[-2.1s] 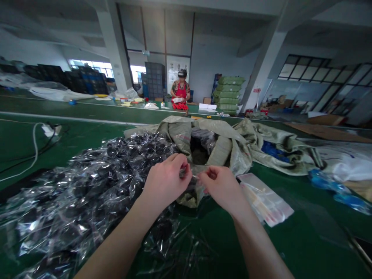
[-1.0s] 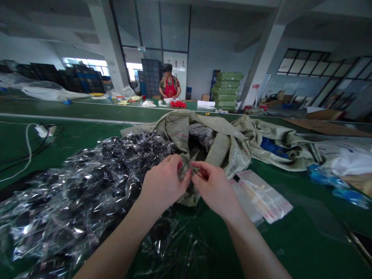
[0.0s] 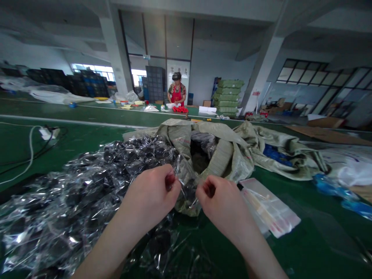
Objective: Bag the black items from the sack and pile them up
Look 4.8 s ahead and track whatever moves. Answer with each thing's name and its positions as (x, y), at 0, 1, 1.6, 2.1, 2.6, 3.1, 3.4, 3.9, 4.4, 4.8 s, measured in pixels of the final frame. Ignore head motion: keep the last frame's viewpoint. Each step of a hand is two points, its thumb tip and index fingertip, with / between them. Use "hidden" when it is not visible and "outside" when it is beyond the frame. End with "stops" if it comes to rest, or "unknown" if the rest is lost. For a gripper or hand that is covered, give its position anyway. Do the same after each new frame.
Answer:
clear plastic bag: (186, 184) (172, 179) (177, 179) (182, 181) (185, 181) (191, 180) (192, 178) (185, 181) (185, 185) (177, 180)
round black disc: hidden (180, 187) (186, 176) (189, 176) (190, 175) (192, 172) (191, 178) (180, 190) (181, 191) (174, 188)
left hand: (175, 179)/(170, 188) (166, 170)/(163, 170) (174, 173)/(171, 177) (177, 174)/(175, 178) (180, 170)/(179, 178) (182, 169)/(182, 180) (182, 170)/(181, 181) (179, 169)/(179, 178) (187, 176)/(186, 178) (177, 161)/(177, 166)
right hand: (201, 187)/(205, 197) (179, 191)/(188, 180) (183, 185)/(187, 169) (187, 182)/(192, 172) (187, 183)/(189, 170) (200, 171)/(199, 168) (203, 166)/(201, 169) (192, 167)/(191, 171) (191, 177)/(191, 179) (183, 185)/(194, 184)

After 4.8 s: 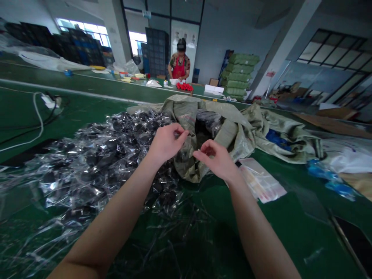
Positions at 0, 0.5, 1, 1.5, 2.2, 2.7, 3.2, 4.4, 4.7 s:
clear plastic bag: (186, 149) (184, 148) (186, 146) (186, 146) (195, 148) (193, 150) (194, 157) stops
round black disc: (183, 156) (181, 155) (182, 154) (181, 155) (194, 157) (197, 160) (194, 164) stops
left hand: (187, 133)/(185, 137) (182, 129)/(181, 134) (182, 128)/(181, 133) (183, 128)/(181, 133) (185, 130)/(180, 137) (181, 129)/(179, 134) (196, 141)/(199, 141) (195, 139)/(198, 142) (195, 140)/(196, 141)
right hand: (193, 152)/(201, 153) (190, 150)/(197, 148) (192, 151)/(194, 149) (191, 151)/(192, 151) (212, 139)/(210, 143) (207, 138)/(205, 140) (201, 143)/(197, 142) stops

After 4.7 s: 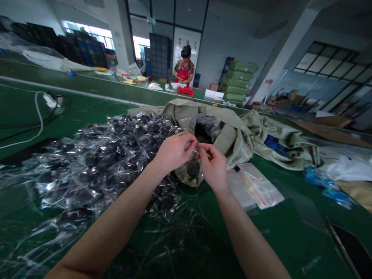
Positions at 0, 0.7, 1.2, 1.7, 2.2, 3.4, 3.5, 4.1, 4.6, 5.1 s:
clear plastic bag: (194, 161) (192, 162) (191, 157) (208, 148) (211, 150) (207, 140) (207, 140) (206, 138) (204, 142) (204, 148)
round black disc: (194, 168) (193, 169) (194, 166) (209, 156) (209, 154) (205, 143) (205, 144) (205, 144) (203, 147) (203, 151)
left hand: (195, 144)/(196, 145) (191, 146)/(193, 146) (178, 127)/(179, 128) (186, 137)/(185, 137) (203, 146)/(201, 150) (197, 136)/(193, 142) (196, 136)/(193, 141) (198, 137)/(195, 143) (197, 139)/(196, 143) (195, 143)/(195, 139)
right hand: (201, 148)/(196, 147) (199, 150)/(194, 149) (205, 146)/(201, 145) (226, 139)/(222, 138) (233, 137)/(229, 136) (213, 144)/(212, 146) (213, 144)/(212, 147) (217, 141)/(216, 143) (214, 142)/(213, 144) (215, 145)/(214, 142)

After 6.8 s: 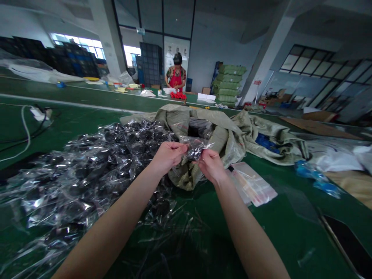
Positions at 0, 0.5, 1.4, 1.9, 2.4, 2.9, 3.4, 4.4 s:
clear plastic bag: hidden (236, 191) (234, 186) (243, 187) (212, 152) (200, 156) (197, 146) (199, 166)
right hand: (202, 150)/(193, 151) (220, 168)/(221, 168) (229, 189)/(227, 190) (245, 175)/(243, 178) (231, 149)/(233, 154) (210, 148)/(214, 153) (199, 152)/(196, 155) (201, 156)/(201, 163)

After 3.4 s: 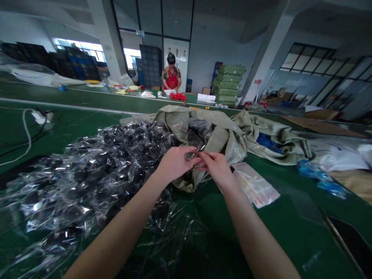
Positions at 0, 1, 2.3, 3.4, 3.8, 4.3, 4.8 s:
clear plastic bag: (195, 148) (198, 168) (201, 161) (195, 156) (186, 157) (183, 159) (179, 159)
round black disc: hidden hidden hidden hidden hidden (199, 156) (188, 161)
left hand: (199, 160)/(199, 153) (193, 159)/(190, 160) (190, 156)/(186, 163) (189, 163)/(184, 175) (177, 153)/(172, 160) (175, 153)/(170, 156) (177, 155)/(173, 159)
right hand: (198, 154)/(195, 157) (201, 158)/(200, 165) (204, 159)/(210, 169) (201, 163)/(207, 170) (195, 159)/(193, 164) (197, 160)/(196, 154) (193, 166)/(190, 158)

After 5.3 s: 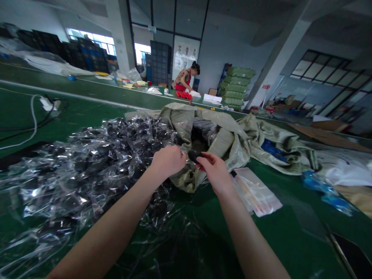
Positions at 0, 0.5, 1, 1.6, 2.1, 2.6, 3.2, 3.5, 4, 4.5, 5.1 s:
clear plastic bag: (186, 158) (189, 159) (189, 156) (190, 154) (188, 153) (189, 151) (191, 143) (191, 144) (191, 141) stops
round black disc: (195, 157) (193, 158) (194, 156) (192, 153) (192, 152) (194, 151) (197, 152) (196, 152) (199, 150) stops
left hand: (184, 153)/(178, 158) (185, 152)/(180, 160) (188, 149)/(185, 161) (187, 146)/(186, 158) (186, 145)/(186, 156) (187, 144)/(186, 156) (192, 145)/(189, 157) (190, 145)/(188, 156) (192, 145)/(190, 155) (193, 145)/(191, 154) (192, 143)/(189, 155)
right hand: (197, 158)/(198, 154) (194, 166)/(193, 155) (195, 163)/(195, 150) (199, 158)/(197, 156) (196, 165)/(192, 167) (199, 162)/(199, 158) (203, 157)/(201, 156) (204, 155)/(201, 157) (205, 155)/(203, 154) (207, 155)/(204, 157) (206, 156)/(204, 154)

